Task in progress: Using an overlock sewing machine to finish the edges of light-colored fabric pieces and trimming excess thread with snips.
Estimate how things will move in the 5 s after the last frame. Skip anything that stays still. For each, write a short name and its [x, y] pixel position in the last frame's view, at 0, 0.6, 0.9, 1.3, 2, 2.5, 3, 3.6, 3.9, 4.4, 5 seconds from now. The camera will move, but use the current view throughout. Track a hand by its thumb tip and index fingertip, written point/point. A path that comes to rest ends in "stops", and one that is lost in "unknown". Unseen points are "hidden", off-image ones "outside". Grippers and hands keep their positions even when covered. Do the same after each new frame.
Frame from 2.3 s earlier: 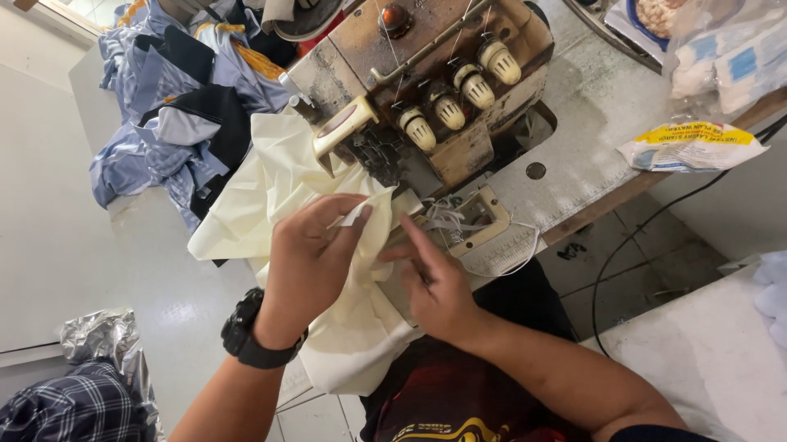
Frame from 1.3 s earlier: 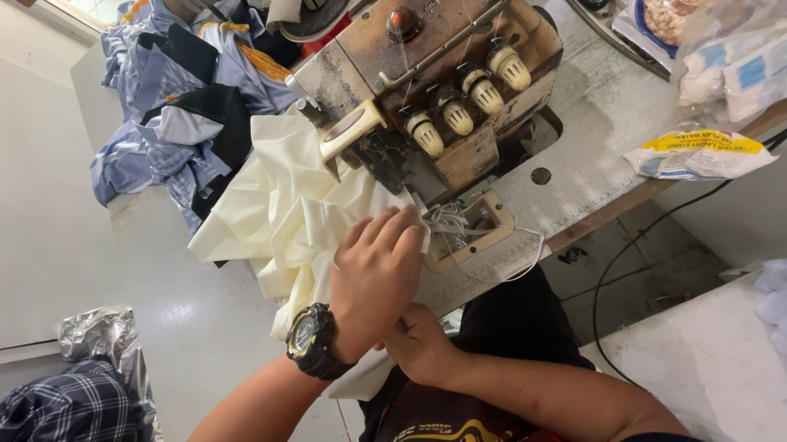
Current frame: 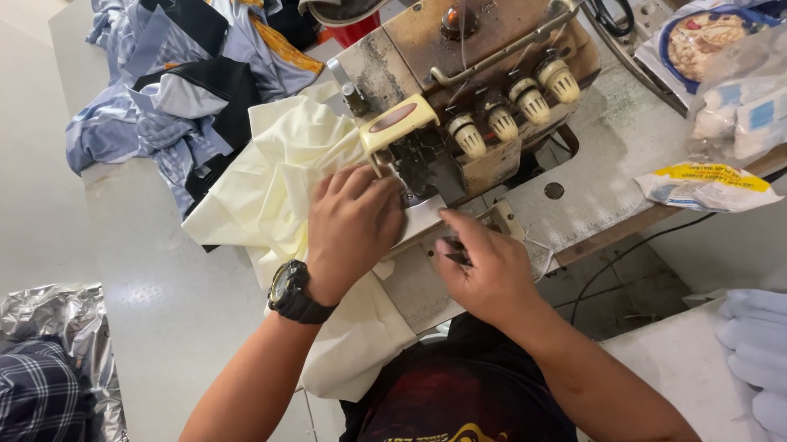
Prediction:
cream fabric garment: [283, 190] [266, 207] [261, 204] [260, 205] [236, 239] [254, 243] [250, 241] [213, 284] [223, 276] [200, 285] [209, 288]
black thread snips: [455, 252] [469, 254] [411, 201] [388, 183] [340, 279] [254, 374] [307, 347] [262, 368] [260, 374] [281, 366] [289, 345]
left hand: [398, 195]/[400, 184] [358, 197]/[351, 178] [358, 187]/[356, 183] [372, 202]/[366, 202] [84, 367]/[89, 367] [135, 151]/[138, 139] [196, 154]/[199, 163] [210, 374]/[208, 345] [228, 308]/[206, 298] [207, 326]/[216, 330] [253, 335]/[261, 348]
right hand: [444, 242]/[436, 209] [463, 263]/[462, 228] [423, 215]/[421, 193] [401, 198]/[398, 184] [335, 294]/[326, 258] [247, 389]/[240, 365] [298, 360]/[290, 331] [259, 380]/[249, 364] [252, 382]/[245, 364] [273, 381]/[266, 359] [283, 357]/[277, 342]

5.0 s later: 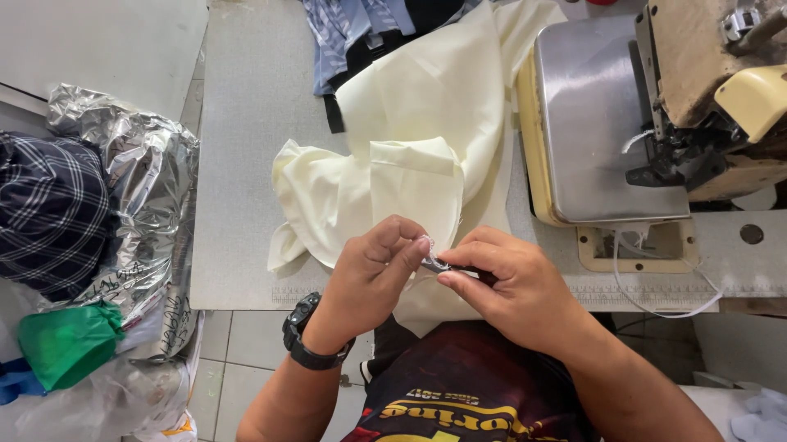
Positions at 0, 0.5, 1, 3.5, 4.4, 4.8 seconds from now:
cream fabric garment: [406, 172] [411, 180] [336, 139] [358, 136] [386, 194] [422, 134]
black thread snips: [453, 269] [502, 272] [493, 246] hidden [549, 307] [662, 322]
left hand: [424, 243]/[421, 259] [301, 211]/[270, 184] [232, 162]/[230, 137] [384, 286]/[374, 286] [447, 153]/[450, 153] [514, 216]/[509, 207]
right hand: [442, 278]/[437, 260] [491, 278]/[487, 262] [482, 244]/[474, 234] unknown

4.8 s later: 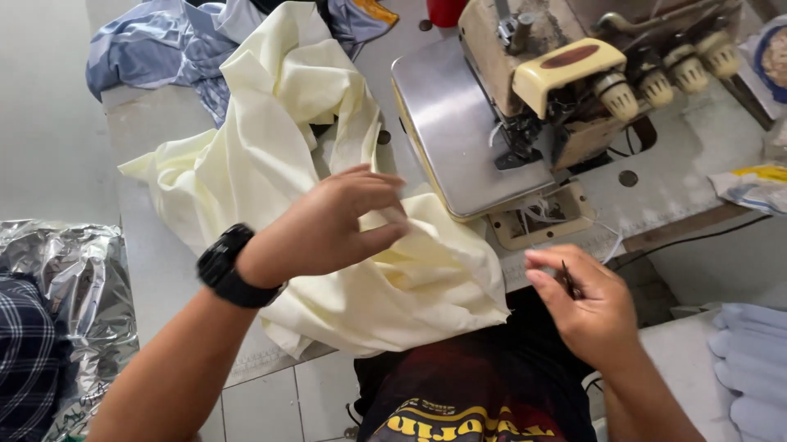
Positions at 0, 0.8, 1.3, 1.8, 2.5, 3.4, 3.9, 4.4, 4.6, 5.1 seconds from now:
cream fabric garment: [307, 184] [357, 184] [367, 184] [366, 184] [362, 193] [370, 196] [366, 184] [373, 190] [384, 188] [402, 152]
black thread snips: [568, 281] [579, 295] [557, 227] [568, 198] [579, 225] [581, 260] [564, 226] [569, 249] [590, 253] [524, 230]
left hand: [406, 230]/[402, 224] [502, 203]/[489, 205] [508, 177]/[501, 177] [504, 165]/[499, 161] [504, 162]/[491, 157] [523, 207]/[530, 181] [499, 154]/[500, 135] [561, 294]/[538, 262] [507, 274]/[503, 279] [546, 176]/[525, 200]
right hand: [531, 277]/[526, 260] [546, 291]/[536, 294] [543, 218]/[545, 180] [545, 189]/[538, 161] [545, 231]/[553, 210] [565, 257]/[558, 259] [545, 225]/[537, 224] [540, 254]/[545, 258] [556, 256]/[541, 252] [504, 228]/[506, 176]

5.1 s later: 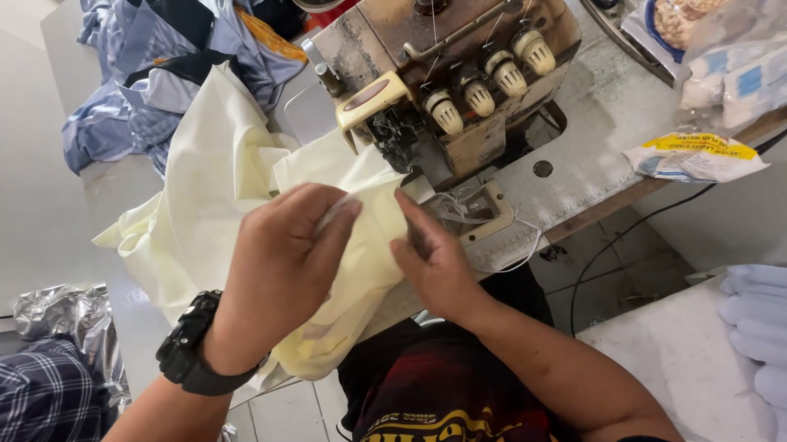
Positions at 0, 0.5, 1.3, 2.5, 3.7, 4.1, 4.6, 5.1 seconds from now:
cream fabric garment: [246, 203] [268, 216] [268, 206] [265, 209] [259, 199] [249, 201] [267, 213] [272, 212]
black thread snips: [418, 242] [420, 253] [423, 269] hidden [366, 315] [397, 296] [384, 328] [389, 318]
left hand: [355, 207]/[347, 231] [448, 266]/[445, 256] [399, 266]/[400, 251] [419, 249]/[420, 250] [376, 221]/[362, 229] [371, 192]/[363, 205] [420, 234]/[418, 239] [422, 193]/[414, 199]
right hand: [394, 244]/[395, 192] [398, 278]/[418, 292] [398, 270]/[408, 278] [379, 313]/[372, 303] [367, 317]/[358, 301] [394, 293]/[370, 268] [380, 321]/[373, 309] [396, 318]/[378, 299]

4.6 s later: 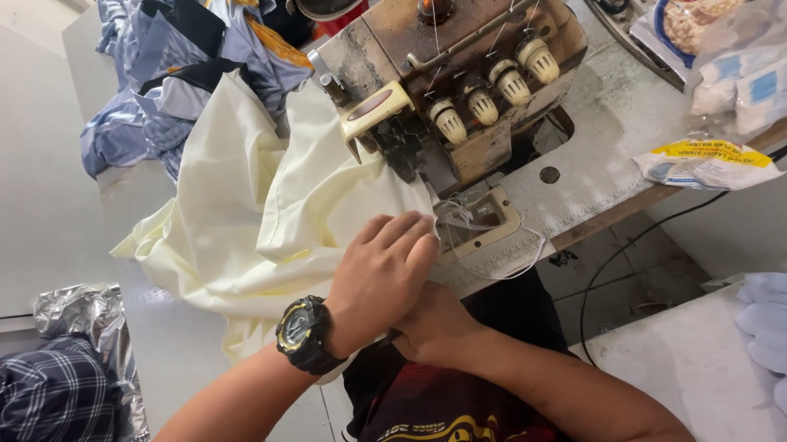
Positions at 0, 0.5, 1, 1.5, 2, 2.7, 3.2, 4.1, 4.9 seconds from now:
cream fabric garment: [277, 221] [282, 220] [286, 207] [284, 212] [295, 230] [287, 219] [283, 218] [291, 222] [291, 205]
left hand: [426, 244]/[425, 248] [429, 203]/[421, 208] [362, 233]/[337, 249] [358, 264]/[339, 259] [339, 232]/[320, 238] [424, 265]/[426, 264] [425, 238]/[426, 241] [316, 262]/[270, 282] [343, 234]/[334, 254]
right hand: [387, 328]/[380, 317] [403, 326]/[385, 307] [412, 324]/[385, 309] [405, 329]/[377, 304] [412, 320]/[381, 304] [401, 326]/[395, 316] [401, 320]/[396, 309] [408, 320]/[387, 308] [412, 332]/[379, 306]

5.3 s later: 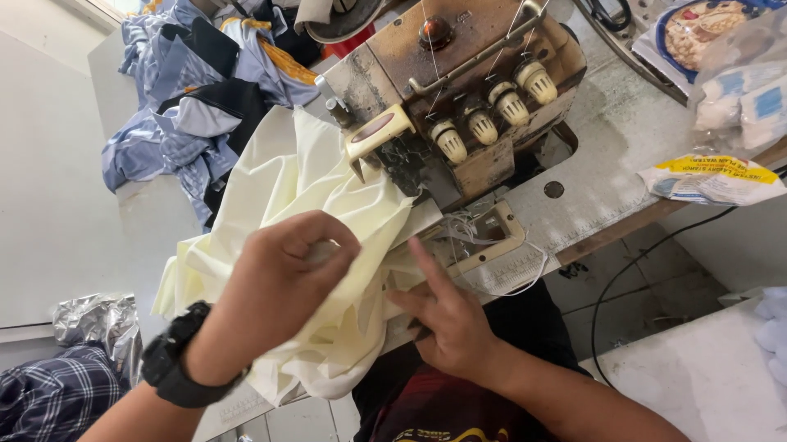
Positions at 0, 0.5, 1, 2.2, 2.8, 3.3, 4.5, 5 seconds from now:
cream fabric garment: [301, 209] [302, 235] [300, 233] [256, 242] [292, 242] [296, 244] [288, 242] [298, 238]
black thread snips: [421, 329] hidden hidden [407, 350] hidden hidden [393, 302] hidden
left hand: [355, 251]/[358, 260] [451, 290]/[442, 284] [442, 267]/[437, 272] [346, 249]/[336, 260] [424, 277]/[428, 292] [449, 260]/[442, 255] [397, 233]/[397, 234] [445, 264]/[440, 265]
right hand: [415, 321]/[386, 291] [408, 329]/[394, 311] [413, 329]/[401, 314] [413, 345]/[376, 330] [409, 310]/[379, 290] [404, 345]/[393, 339] [393, 303]/[372, 285] [376, 326]/[359, 313]

